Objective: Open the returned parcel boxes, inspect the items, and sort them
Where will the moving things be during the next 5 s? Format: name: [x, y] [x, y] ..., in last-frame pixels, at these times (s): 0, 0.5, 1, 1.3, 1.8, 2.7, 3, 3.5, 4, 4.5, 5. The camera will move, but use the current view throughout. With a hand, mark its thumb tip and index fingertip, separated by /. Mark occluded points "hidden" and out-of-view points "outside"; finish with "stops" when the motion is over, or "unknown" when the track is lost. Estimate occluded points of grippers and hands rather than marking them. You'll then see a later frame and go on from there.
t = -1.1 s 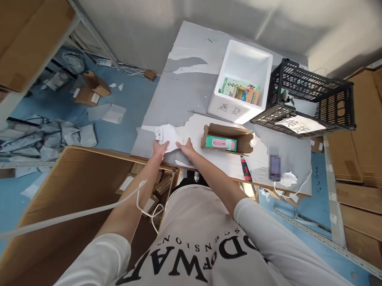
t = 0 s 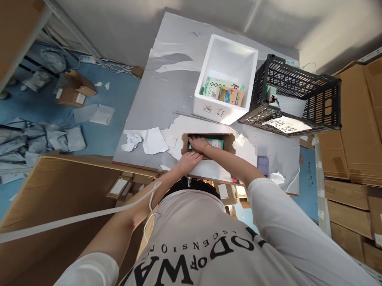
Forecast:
opened cardboard parcel box: [208, 146] [207, 141] [212, 125] [214, 132] stops
green and white product box: [209, 144] [199, 136] [237, 155] [215, 161] [213, 162] [212, 161] [213, 159] [214, 161] [211, 159] [214, 159] [216, 167]
pink thermos bottle: hidden hidden hidden hidden hidden hidden hidden [214, 164] [209, 162] [216, 164] [239, 156]
left hand: [198, 159]/[201, 158] [197, 154]/[200, 153] [196, 134]/[201, 134] [198, 148]/[206, 138] [215, 173]/[214, 150] [214, 170]/[206, 148] [213, 162]/[211, 152] [209, 170]/[214, 155] [211, 169]/[214, 154] [213, 169]/[215, 156] [220, 181]/[207, 148]
right hand: [194, 148]/[190, 140] [201, 144]/[197, 134] [237, 170]/[252, 160] [212, 166]/[220, 160] [214, 168]/[215, 160] [224, 151]/[227, 142] [215, 162]/[213, 159] [224, 166]/[219, 162] [212, 164]/[214, 158] [216, 169]/[219, 162] [261, 148]/[268, 132]

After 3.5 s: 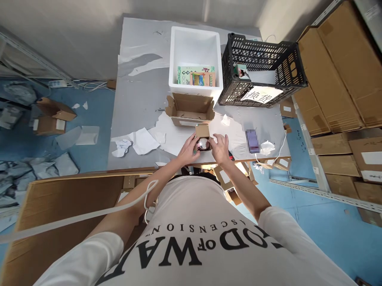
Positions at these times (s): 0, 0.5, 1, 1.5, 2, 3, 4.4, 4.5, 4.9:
green and white product box: [203, 141] [200, 141] [203, 140] [203, 143] [200, 130] [200, 130] [200, 130] [200, 130] [198, 140]
pink thermos bottle: [203, 144] [199, 144] [204, 141] [212, 117] [216, 116] [216, 118] [237, 113] [238, 112] [216, 135]
left hand: [200, 150]/[201, 136] [202, 151]/[201, 135] [204, 150]/[202, 137] [210, 155]/[191, 129] [207, 147]/[206, 136] [214, 146]/[206, 137] [206, 159]/[193, 145] [200, 158]/[187, 142] [206, 152]/[197, 135]
right hand: [213, 144]/[207, 142] [202, 146]/[202, 140] [205, 147]/[206, 139] [227, 103]/[230, 88] [233, 86]/[223, 81] [235, 96]/[227, 81] unknown

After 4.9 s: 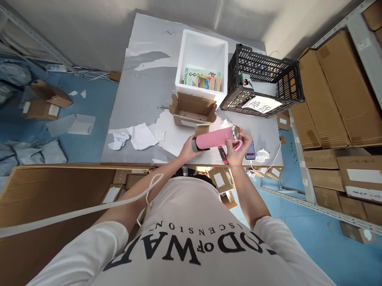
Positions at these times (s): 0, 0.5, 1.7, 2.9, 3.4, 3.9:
green and white product box: [199, 141] [200, 143] [204, 142] [204, 144] [297, 58] hidden
pink thermos bottle: [217, 137] [205, 143] hidden hidden hidden hidden
left hand: [205, 154]/[197, 136] [202, 153]/[198, 138] [201, 155]/[198, 143] [200, 156]/[198, 135] [189, 155]/[184, 144] [187, 161]/[184, 153]
right hand: [228, 140]/[239, 135] [203, 149]/[203, 140] [204, 144]/[219, 122] [206, 152]/[199, 144] [300, 61]/[321, 46] unknown

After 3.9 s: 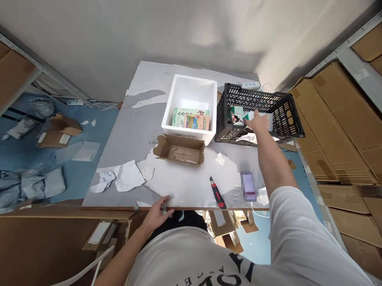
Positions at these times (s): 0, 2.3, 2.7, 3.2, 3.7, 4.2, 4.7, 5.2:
opened cardboard parcel box: [180, 150] [184, 179] [184, 184] [183, 175] [181, 181] [179, 188] [178, 186] [181, 187]
red and black utility knife: [217, 193] [217, 193] [217, 193] [217, 193] [214, 186] [203, 177] [175, 187] [216, 193]

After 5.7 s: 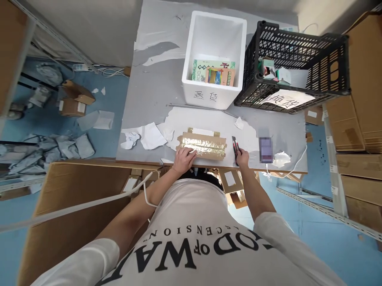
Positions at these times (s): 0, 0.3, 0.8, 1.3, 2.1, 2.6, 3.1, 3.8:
opened cardboard parcel box: [202, 145] [201, 146] [203, 145] [203, 144] [248, 199] [242, 196] [250, 185] hidden
crumpled paper wad: [130, 139] [130, 139] [132, 141] [145, 144] stops
white packing paper sheet: [152, 136] [152, 136] [150, 137] [169, 147] [218, 170] [229, 182] hidden hidden
left hand: [195, 157]/[197, 152] [190, 156]/[190, 150] [147, 140]/[137, 136] unknown
right hand: [239, 149]/[239, 147] [220, 149]/[226, 140] [213, 150]/[220, 143] [213, 149]/[220, 141] [273, 215]/[269, 204] [259, 205]/[256, 204] [257, 188]/[258, 186] [206, 141]/[207, 132]

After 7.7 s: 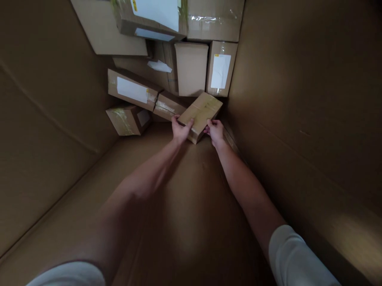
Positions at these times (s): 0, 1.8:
sealed taped cardboard parcel: [200, 116] [188, 100]
left hand: [195, 119]/[181, 117] [154, 99]/[163, 100]
right hand: [208, 119]/[210, 121] [216, 105]/[212, 102]

